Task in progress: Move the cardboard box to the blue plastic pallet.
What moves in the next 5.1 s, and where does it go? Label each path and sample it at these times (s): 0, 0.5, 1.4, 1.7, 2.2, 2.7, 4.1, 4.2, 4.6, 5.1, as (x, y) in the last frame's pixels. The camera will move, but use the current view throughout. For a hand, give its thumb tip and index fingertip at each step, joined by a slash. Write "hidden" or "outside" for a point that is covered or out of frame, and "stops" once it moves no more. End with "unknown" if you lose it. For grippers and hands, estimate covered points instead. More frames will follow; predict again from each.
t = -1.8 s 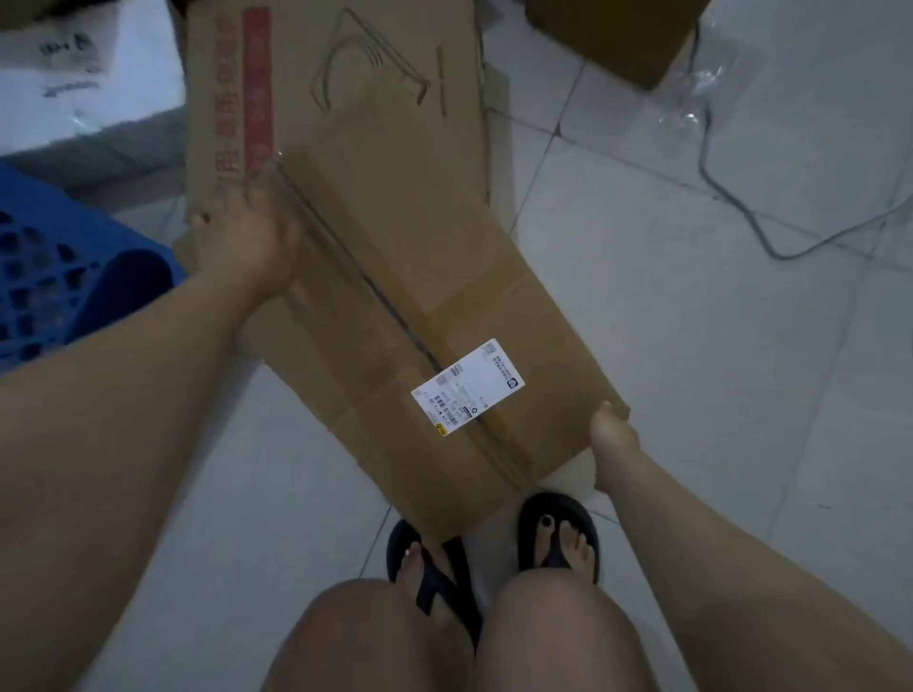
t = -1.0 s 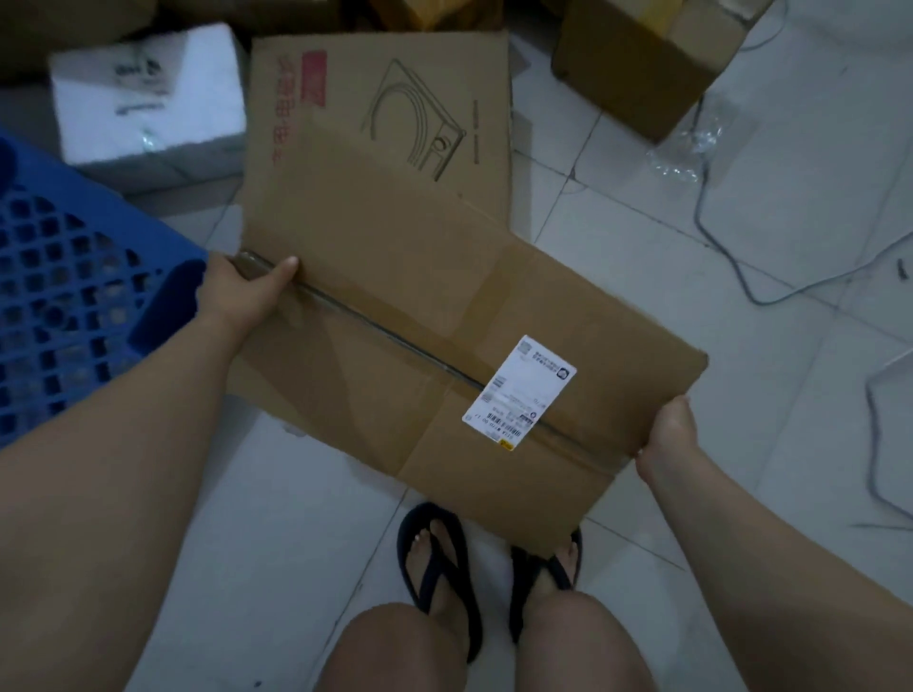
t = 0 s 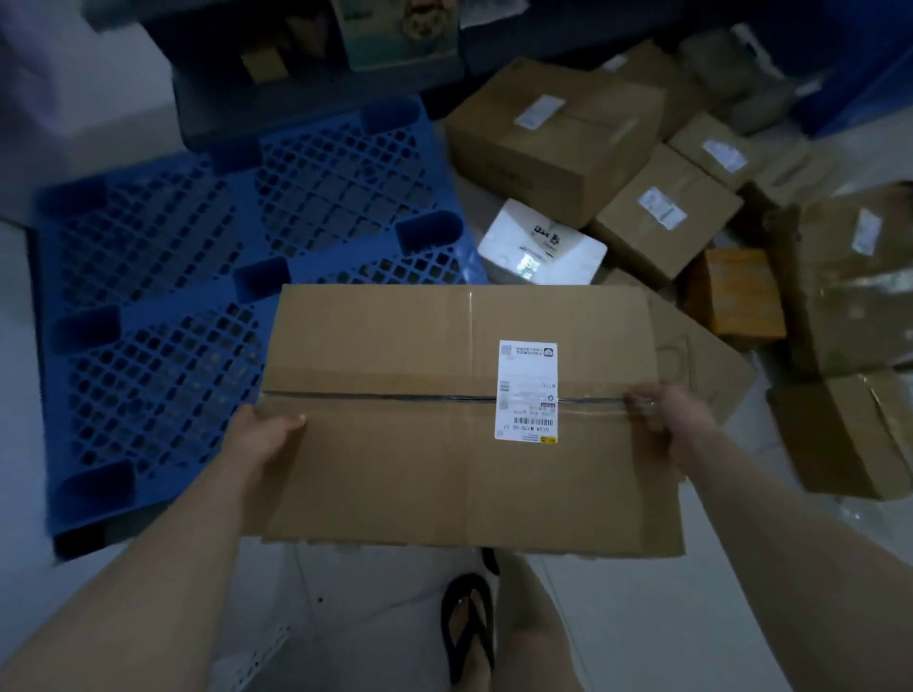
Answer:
wide brown cardboard box with shipping label: (468, 411) (396, 320) (388, 324) (369, 258) (355, 188) (354, 184) (344, 132) stops
left hand: (306, 409)/(257, 407) (299, 354)/(270, 354) (377, 420)/(354, 380) (354, 323)/(335, 293) (341, 247)/(325, 215) (336, 245)/(326, 214) (329, 121)/(324, 117) (337, 113)/(335, 112) (448, 92)/(439, 87) (754, 170)/(722, 160)
right hand: (629, 388)/(632, 391) (503, 294)/(507, 290) (458, 373)/(465, 334) (439, 301)/(440, 264) (422, 228)/(423, 193) (424, 224)/(422, 192) (422, 136)/(428, 131) (440, 135)/(448, 130) (628, 153)/(648, 143) outside

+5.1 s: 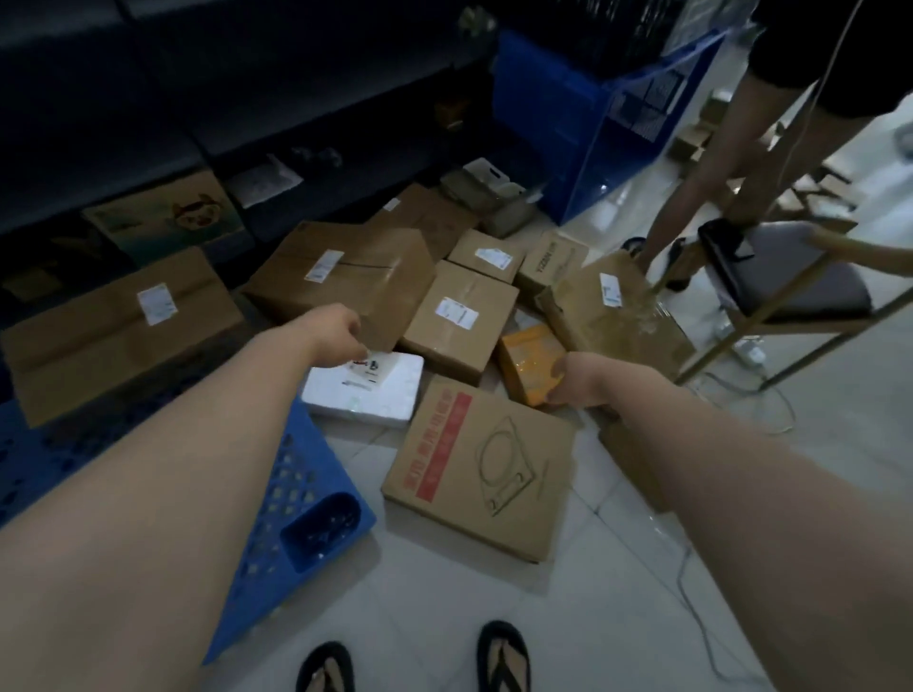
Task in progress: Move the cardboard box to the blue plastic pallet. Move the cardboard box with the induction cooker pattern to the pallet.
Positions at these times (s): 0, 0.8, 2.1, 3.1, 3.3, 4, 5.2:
induction cooker box with red print: (482, 468) (478, 462) (287, 491) (187, 519) (189, 519) (167, 514) (151, 471)
left hand: (369, 352)/(356, 342) (424, 450)/(401, 450) (173, 536)/(124, 526) (122, 586)/(62, 635) (170, 597)/(158, 620) (76, 597)/(67, 611) (78, 465)/(81, 463)
right hand: (546, 397)/(557, 381) (537, 468)/(562, 490) (381, 450)/(424, 465) (280, 515)/(318, 516) (258, 466)/(307, 442) (252, 512)/(271, 517) (221, 430)/(235, 419)

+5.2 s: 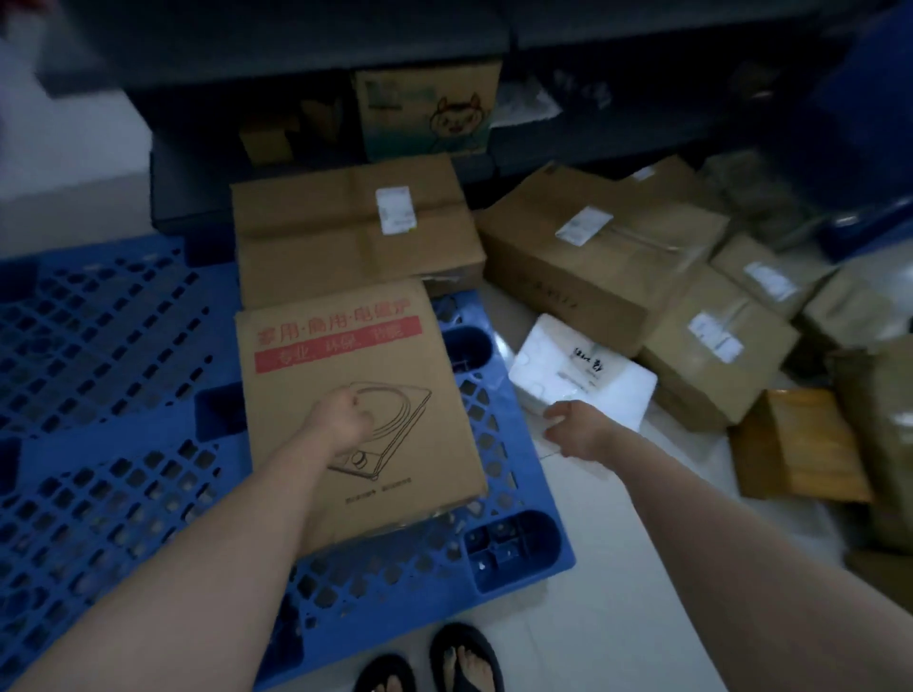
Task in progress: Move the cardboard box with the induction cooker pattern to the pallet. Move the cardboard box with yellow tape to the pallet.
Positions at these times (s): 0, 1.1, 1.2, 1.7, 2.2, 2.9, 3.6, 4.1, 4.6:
small box wrapped in orange-yellow tape: (802, 445) (802, 445) (802, 445) (774, 449) (752, 478) (817, 453) (565, 416) (499, 360) (466, 327)
left hand: (368, 414)/(358, 406) outside outside (833, 402)/(819, 398) (820, 397)/(778, 401) (842, 341)/(835, 400) (619, 480)/(612, 494) (551, 392)/(552, 400) (516, 354)/(519, 358)
right hand: (549, 432)/(546, 416) outside outside (887, 482)/(876, 496) (902, 505)/(868, 509) outside (647, 340)/(635, 334) (530, 277)/(522, 273) (496, 272)/(494, 258)

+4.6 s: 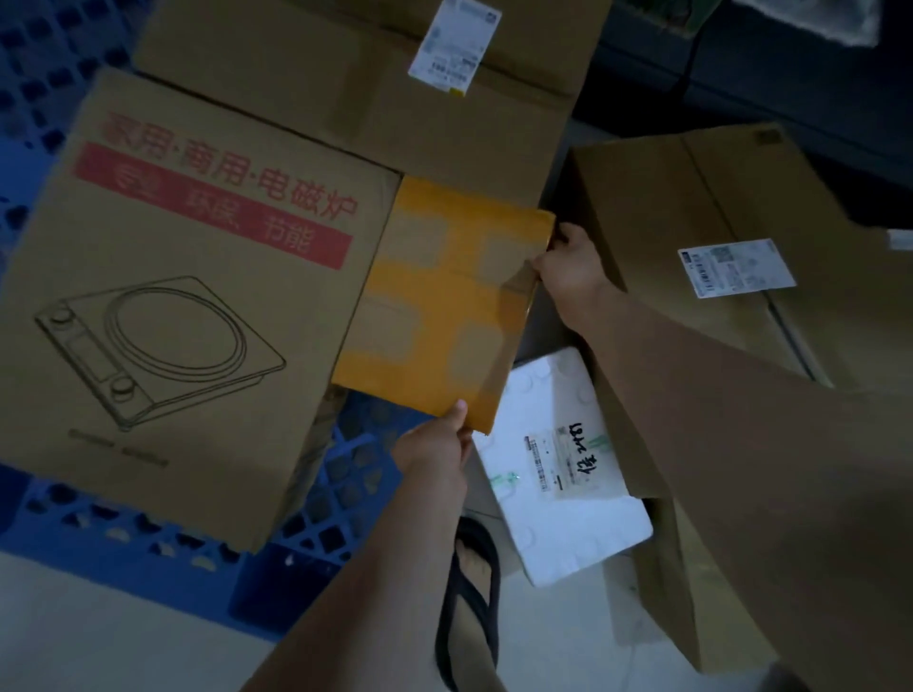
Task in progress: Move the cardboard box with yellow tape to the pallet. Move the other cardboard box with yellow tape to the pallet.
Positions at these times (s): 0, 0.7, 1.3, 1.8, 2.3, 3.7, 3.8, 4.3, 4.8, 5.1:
small brown box with yellow tape cross: outside outside outside outside outside outside outside outside outside (352, 563)
left hand: (464, 405)/(455, 419) (421, 365)/(428, 414) outside unknown
right hand: (537, 257)/(559, 228) (561, 300)/(563, 314) outside unknown

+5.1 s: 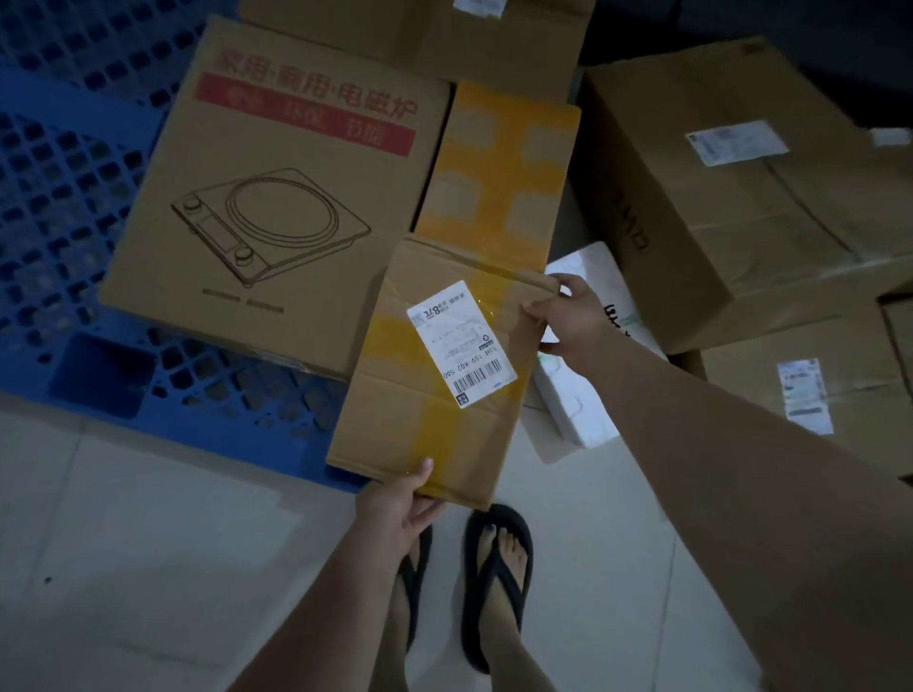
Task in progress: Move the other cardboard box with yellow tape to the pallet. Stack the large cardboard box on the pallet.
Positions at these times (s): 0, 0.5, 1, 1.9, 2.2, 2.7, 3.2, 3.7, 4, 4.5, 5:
large cardboard box with handwriting on its side: (742, 178) (742, 178) (742, 178) (742, 178) (754, 197) (811, 180) (891, 339) outside outside outside outside
left hand: (437, 462)/(424, 472) (437, 436)/(422, 450) (466, 292)/(447, 305) (768, 222)/(680, 238) (727, 218)/(700, 231) (807, 287)/(749, 273) (891, 421)/(762, 442) (794, 255)/(736, 215) (808, 221)/(745, 172) outside outside
right hand: (524, 305)/(540, 279) (525, 312)/(533, 313) (683, 304)/(722, 325) outside outside/(859, 252) outside outside outside outside outside outside

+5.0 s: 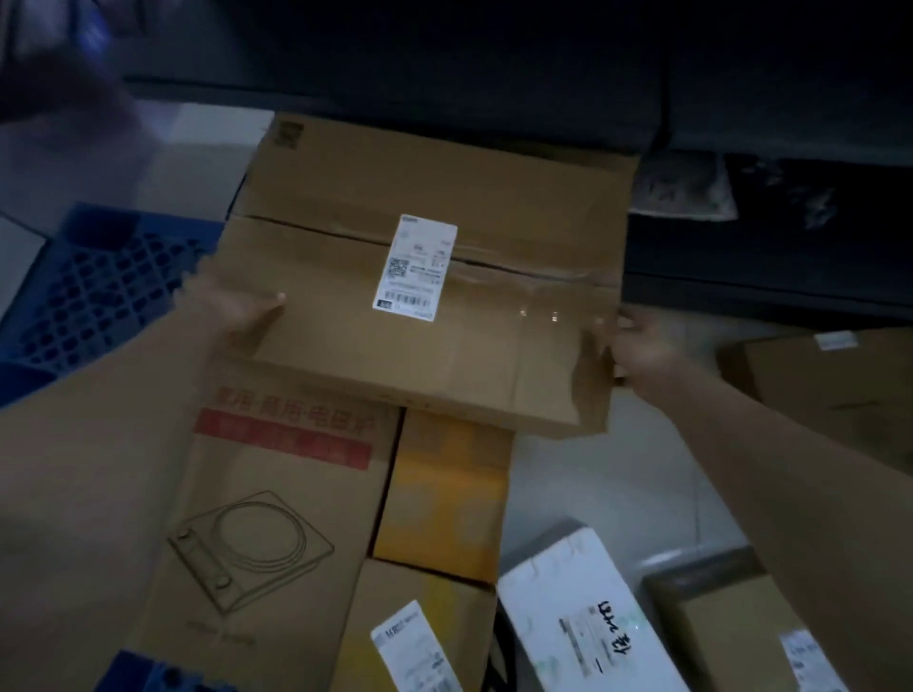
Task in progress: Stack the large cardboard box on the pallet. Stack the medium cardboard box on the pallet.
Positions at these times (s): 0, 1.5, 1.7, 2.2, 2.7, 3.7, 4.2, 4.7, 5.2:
large cardboard box with handwriting on its side: (428, 271) (364, 249) (364, 248) (501, 305) stops
medium square cardboard box with clear tape: (756, 635) (756, 635) (756, 635) (756, 635) (756, 635) (756, 635) outside outside outside
left hand: (302, 284)/(229, 275) (304, 319)/(253, 306) (335, 331)/(290, 309) (711, 358)/(666, 355) outside outside (819, 635)/(735, 583) outside outside
right hand: (592, 315)/(608, 311) (520, 342)/(528, 337) (534, 339)/(540, 334) (862, 506)/(847, 511) outside outside outside outside outside

